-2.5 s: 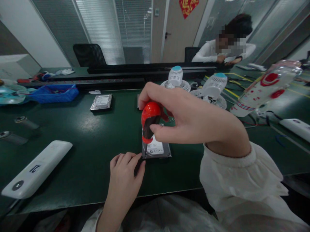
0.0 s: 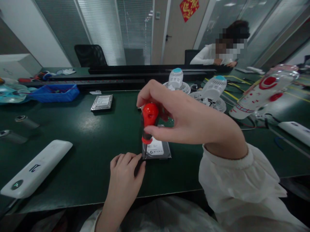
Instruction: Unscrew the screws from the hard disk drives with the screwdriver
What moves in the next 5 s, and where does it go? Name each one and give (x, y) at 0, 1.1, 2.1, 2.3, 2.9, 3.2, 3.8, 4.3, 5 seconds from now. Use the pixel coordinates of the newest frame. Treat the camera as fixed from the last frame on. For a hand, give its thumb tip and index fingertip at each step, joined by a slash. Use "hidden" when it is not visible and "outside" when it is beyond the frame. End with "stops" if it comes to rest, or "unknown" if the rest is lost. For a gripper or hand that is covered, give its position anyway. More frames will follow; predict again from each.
right hand: (147, 126)/(140, 112) (132, 129)/(130, 110) (147, 119)/(134, 112) (141, 120)/(138, 115) (143, 122)/(134, 104) (137, 122)/(134, 111) (145, 123)/(129, 111) (143, 125)/(131, 108) (130, 127)/(137, 113)

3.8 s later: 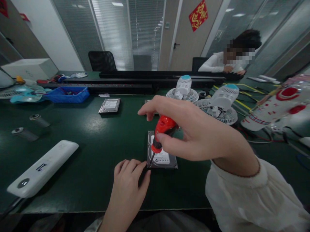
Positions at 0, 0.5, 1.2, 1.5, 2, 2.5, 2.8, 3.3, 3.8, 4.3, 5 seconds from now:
right hand: (155, 133)/(139, 119) (154, 135)/(142, 115) (139, 136)/(146, 121) (158, 128)/(142, 114) (152, 126)/(141, 116) (153, 127)/(133, 109) (147, 129)/(133, 103) (151, 126)/(135, 113) (161, 129)/(137, 118) (148, 134)/(135, 112) (157, 134)/(135, 121)

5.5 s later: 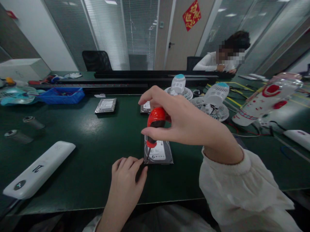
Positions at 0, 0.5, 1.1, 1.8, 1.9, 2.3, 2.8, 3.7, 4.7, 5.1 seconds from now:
right hand: (143, 129)/(140, 108) (146, 125)/(143, 125) (147, 130)/(137, 115) (138, 133)/(143, 123) (140, 128)/(145, 121) (152, 134)/(147, 124) (133, 148)/(142, 129) (151, 129)/(143, 125) (141, 128)/(141, 121) (141, 131)/(139, 125)

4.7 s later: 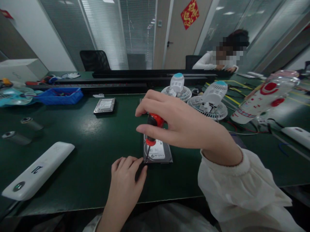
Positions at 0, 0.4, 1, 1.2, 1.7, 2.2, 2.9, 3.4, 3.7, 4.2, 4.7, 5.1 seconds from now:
red and black screwdriver: (152, 130) (153, 132) (148, 131) (152, 131) (149, 136) (151, 135) (172, 130) (197, 158) (192, 161) (190, 159) (182, 157) (182, 157)
right hand: (139, 127)/(139, 121) (140, 130)/(138, 124) (133, 134)/(134, 124) (146, 127)/(132, 122) (146, 129)/(131, 108) (141, 127)/(140, 111) (167, 118)/(174, 106) (194, 161)/(199, 161) (189, 163)/(192, 163) (186, 160)/(190, 159) (150, 154)/(150, 154) (144, 157)/(147, 159)

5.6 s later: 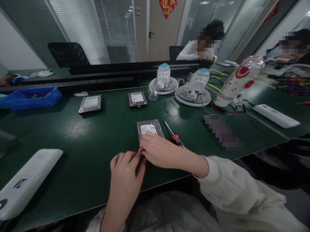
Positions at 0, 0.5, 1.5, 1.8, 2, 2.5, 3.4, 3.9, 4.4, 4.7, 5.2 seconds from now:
red and black screwdriver: (178, 141) (178, 141) (178, 141) (178, 141) (178, 141) (178, 141) (197, 123) (178, 72) (145, 96) (145, 95) (141, 101)
small metal screw: hidden (142, 151) (168, 113) (167, 114) (168, 113) hidden hidden hidden hidden hidden hidden
left hand: (139, 158)/(142, 152) (139, 158)/(141, 151) (140, 159)/(141, 151) (140, 158)/(141, 152) (140, 158)/(141, 151) (140, 158)/(141, 151) (141, 159)/(142, 151) (140, 136)/(135, 130) (141, 145)/(139, 139) (141, 146)/(142, 138) (141, 146)/(142, 139)
right hand: (142, 151)/(144, 152) (144, 149)/(143, 150) (165, 118)/(165, 113) (164, 116)/(164, 112) (164, 115)/(165, 110) (176, 120)/(181, 126) (190, 121)/(199, 114) (178, 65)/(180, 38) (140, 93)/(139, 73) (140, 97)/(137, 79) (136, 103)/(133, 85)

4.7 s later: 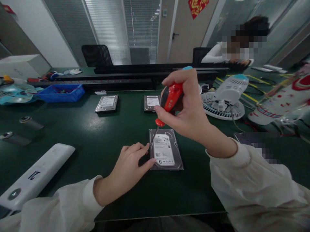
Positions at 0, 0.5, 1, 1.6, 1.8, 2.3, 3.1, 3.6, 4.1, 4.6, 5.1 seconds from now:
red and black screwdriver: (165, 108) (160, 113) (158, 112) (153, 111) (154, 111) (153, 110) (155, 113) (155, 112) (155, 113) (156, 113) (155, 116)
right hand: (158, 107)/(158, 86) (152, 113)/(152, 93) (145, 109)/(151, 91) (144, 96)/(143, 95) (136, 97)/(145, 94) (142, 96)/(138, 88) (145, 97)/(130, 82) (146, 106)/(137, 89) (147, 102)/(144, 94) (147, 97)/(136, 94) (149, 92)/(124, 76)

